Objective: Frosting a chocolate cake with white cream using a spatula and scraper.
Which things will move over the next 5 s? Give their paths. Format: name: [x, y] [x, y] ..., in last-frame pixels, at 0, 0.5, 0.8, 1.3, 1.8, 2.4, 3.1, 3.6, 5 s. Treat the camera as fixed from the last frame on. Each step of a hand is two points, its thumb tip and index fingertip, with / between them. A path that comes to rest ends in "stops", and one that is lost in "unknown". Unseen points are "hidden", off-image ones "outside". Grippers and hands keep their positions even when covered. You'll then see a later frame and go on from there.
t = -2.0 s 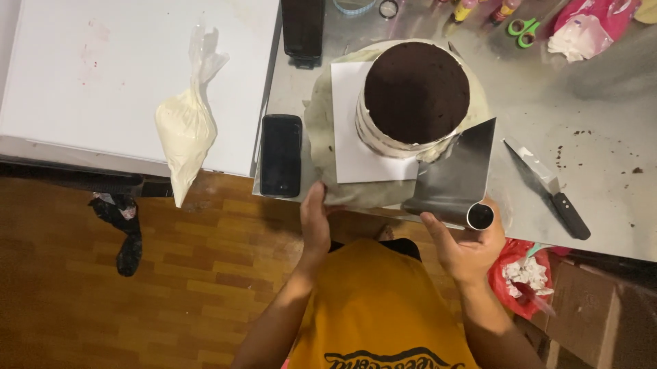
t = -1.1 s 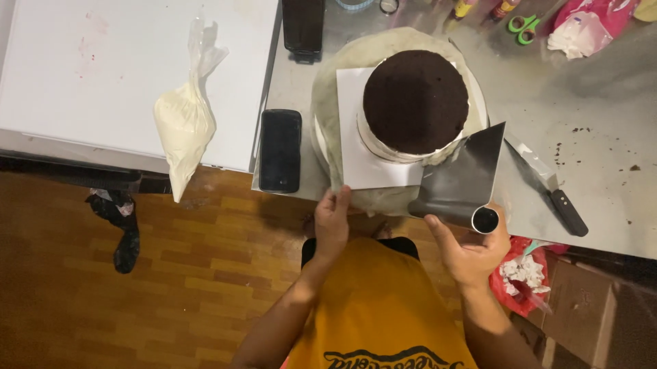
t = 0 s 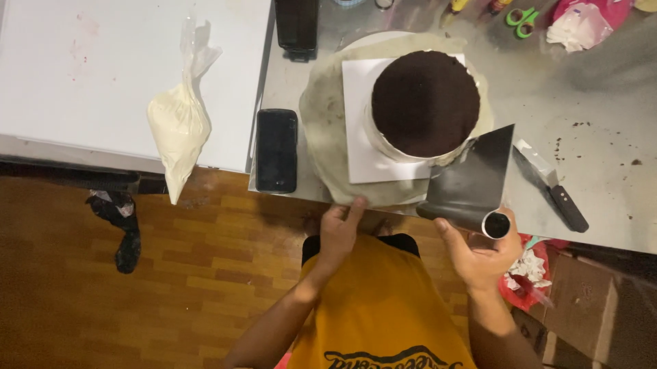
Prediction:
metal bench scraper: [474, 184] [478, 182] [482, 171] [477, 169] [471, 167] [464, 175] [469, 178] [471, 182] [474, 168]
round chocolate layer cake: [424, 107] [430, 100] [430, 96] [427, 93] [419, 93] [413, 99] [419, 101] [423, 101] [433, 85]
white square cake board: [403, 121] [407, 113] [403, 110] [403, 112] [397, 116] [396, 123] [403, 120] [408, 116] [404, 106]
left hand: [354, 197]/[360, 202] [354, 195]/[357, 191] [356, 197]/[355, 189] [364, 202]/[367, 202] [352, 197]/[356, 202] [363, 202]/[366, 199] [359, 198]/[350, 184] [357, 188]/[360, 184] [367, 197]/[366, 205]
right hand: [443, 222]/[473, 207] [443, 216]/[471, 205] [448, 206]/[475, 194] [444, 205]/[473, 194] [439, 206]/[470, 186] [435, 216]/[467, 190] [440, 219]/[469, 198] [441, 220]/[473, 199] [438, 207]/[472, 182]

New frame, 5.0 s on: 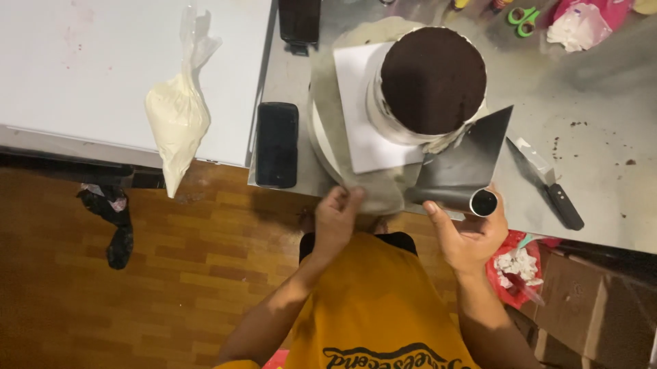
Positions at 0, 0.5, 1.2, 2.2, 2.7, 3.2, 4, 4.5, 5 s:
metal bench scraper: [467, 167] [460, 167] [445, 173] [319, 222] [362, 232] [402, 261] [322, 200] [327, 193] [307, 194]
offset spatula with black handle: [547, 181] [547, 181] [547, 181] [547, 183] [554, 202] [481, 234] [486, 109] [486, 117] [577, 97]
round chocolate layer cake: [429, 85] [424, 83] [413, 91] [408, 101] stops
white square cake board: [400, 105] [398, 105] [393, 112] [388, 122] stops
left hand: [361, 195]/[359, 203] [353, 188]/[355, 189] [350, 191]/[357, 196] [268, 225]/[289, 190] [311, 228]/[331, 205] [361, 261]/[368, 233] [271, 186]/[297, 168] [278, 178]/[306, 159] [254, 178]/[280, 163]
right hand: [430, 205]/[465, 181] [424, 204]/[450, 187] [409, 211]/[435, 194] [549, 213]/[579, 193] [565, 240]/[571, 218] [515, 238]/[514, 216] [530, 150]/[531, 122] [536, 143]/[533, 118] [629, 151]/[628, 146]

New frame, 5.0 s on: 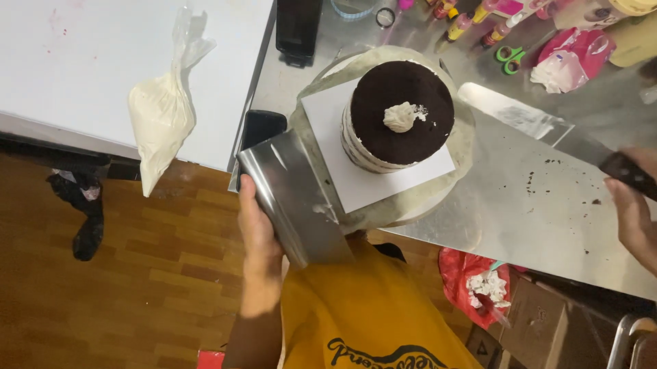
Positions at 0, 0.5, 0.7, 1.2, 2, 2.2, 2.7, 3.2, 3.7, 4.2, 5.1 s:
metal bench scraper: [295, 201] [327, 209] [336, 227] [364, 247] [330, 234] [367, 245] [328, 226] [326, 228] [270, 215] [279, 233] [286, 224]
offset spatula with black handle: [560, 133] [449, 205] [484, 212] [458, 186] [547, 214] [492, 224] [457, 210] [455, 206] [501, 158] [528, 164] [452, 214]
left hand: [243, 179]/[271, 167] [276, 192]/[296, 171] [288, 183]/[315, 181] [325, 188]/[361, 194] [284, 182]/[318, 187] [324, 187]/[363, 200] [270, 190]/[302, 184] [265, 216]/[286, 187] [248, 189]/[271, 188] [268, 190]/[296, 185] [276, 176]/[305, 170]
right hand: [603, 188]/[603, 184] [497, 220]/[499, 213] [491, 220]/[508, 202] [483, 232]/[481, 208] [546, 245]/[558, 224] [504, 228]/[533, 241] [482, 224]/[500, 228] [493, 213]/[505, 216] [537, 192]/[542, 165] [558, 199]/[565, 176] [495, 236]/[488, 202]

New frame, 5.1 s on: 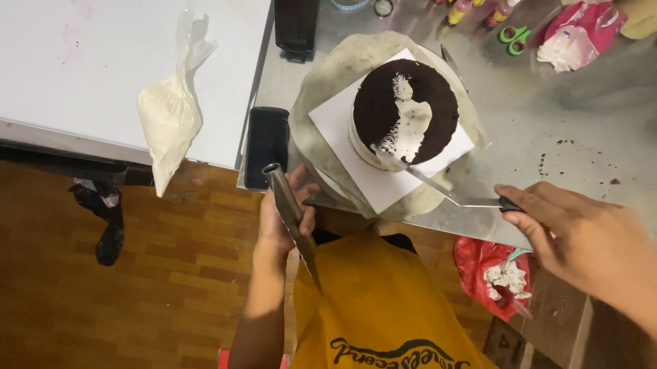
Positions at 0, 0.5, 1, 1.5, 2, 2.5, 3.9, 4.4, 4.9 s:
metal bench scraper: [294, 220] [291, 215] [283, 214] [277, 216] [288, 220] [298, 232] [292, 226] [293, 229] [288, 224]
offset spatula with black handle: [460, 202] [486, 158] [462, 213] [490, 182] [505, 179] [467, 172] [495, 176] [487, 200] [485, 160]
round chocolate layer cake: [403, 114] [412, 113] [412, 117] [421, 113] [420, 115] [417, 113] [414, 104] stops
white square cake board: [391, 130] [400, 125] [400, 127] [406, 122] [402, 125] [400, 123] [394, 118] [388, 120] [387, 123]
left hand: [280, 173]/[309, 166] [281, 172]/[297, 185] [270, 173]/[299, 161] [262, 169]/[295, 159] [276, 176]/[305, 172] [286, 182]/[313, 179] [285, 180]/[310, 185] [283, 183]/[312, 184] [276, 180]/[301, 186]
right hand: [505, 221]/[497, 187] [528, 179]/[528, 163] [511, 231]/[506, 197] [532, 222]/[545, 189] [541, 205]/[546, 186] [512, 189]/[516, 168] [541, 194]/[540, 170] [530, 220]/[532, 194] [530, 188]/[534, 166]

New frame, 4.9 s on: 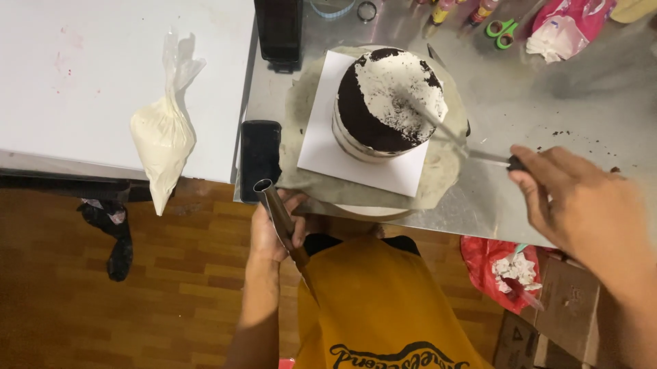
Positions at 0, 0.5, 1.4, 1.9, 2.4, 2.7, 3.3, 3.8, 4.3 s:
metal bench scraper: [284, 231] [292, 241] [298, 244] [293, 243] [296, 245] [296, 243] [301, 249] stops
offset spatula with black handle: [467, 152] [467, 119] [446, 185] [498, 124] [458, 142] [464, 149] [438, 183] [438, 184] [430, 187]
left hand: [268, 189]/[294, 192] [278, 196]/[296, 201] [286, 200]/[315, 208] [287, 196]/[318, 212] [292, 199]/[316, 216] [292, 200]/[320, 216] [293, 206]/[310, 212] [283, 204]/[309, 200] [288, 200]/[317, 207]
right hand: [512, 176]/[515, 154] [506, 138]/[512, 120] [502, 199]/[502, 174] [537, 149]/[532, 143] [485, 173]/[476, 163] [498, 177]/[494, 158] [492, 196]/[493, 172] [485, 211]/[483, 182] [478, 210]/[476, 181]

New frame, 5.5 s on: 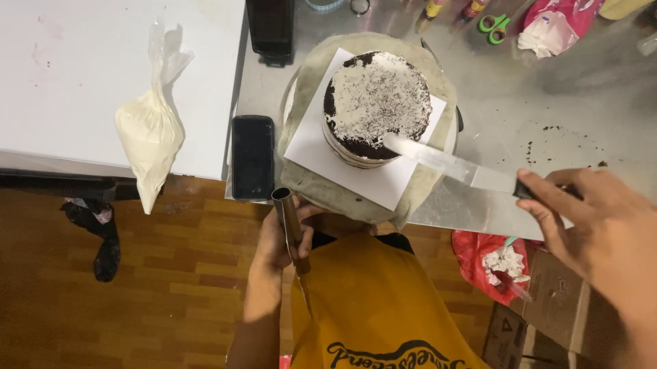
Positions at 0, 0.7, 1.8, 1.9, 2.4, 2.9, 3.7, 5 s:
metal bench scraper: [293, 241] [296, 244] [284, 237] [282, 236] [283, 239] [283, 242] [279, 243] [281, 236]
offset spatula with black handle: [477, 175] [447, 192] [472, 162] [471, 146] [474, 184] [524, 155] [446, 208] [453, 197]
round chocolate layer cake: [377, 108] [379, 108] [378, 111] [377, 113] [377, 109] [378, 109] [379, 112] [391, 110]
white square cake board: [364, 129] [369, 128] [372, 131] [372, 132] [372, 128] [371, 128] [372, 128] [379, 121]
left hand: [290, 198]/[308, 199] [287, 201]/[304, 208] [270, 190]/[303, 186] [270, 190]/[304, 185] [270, 190]/[306, 191] [276, 193]/[309, 197] [268, 193]/[295, 198] [272, 187]/[290, 197]
right hand: [523, 202]/[524, 179] [503, 212]/[501, 185] [501, 187]/[503, 162] [513, 174]/[517, 151] [523, 206]/[524, 183] [574, 180]/[576, 163] [494, 221]/[485, 197] [498, 228]/[502, 201]

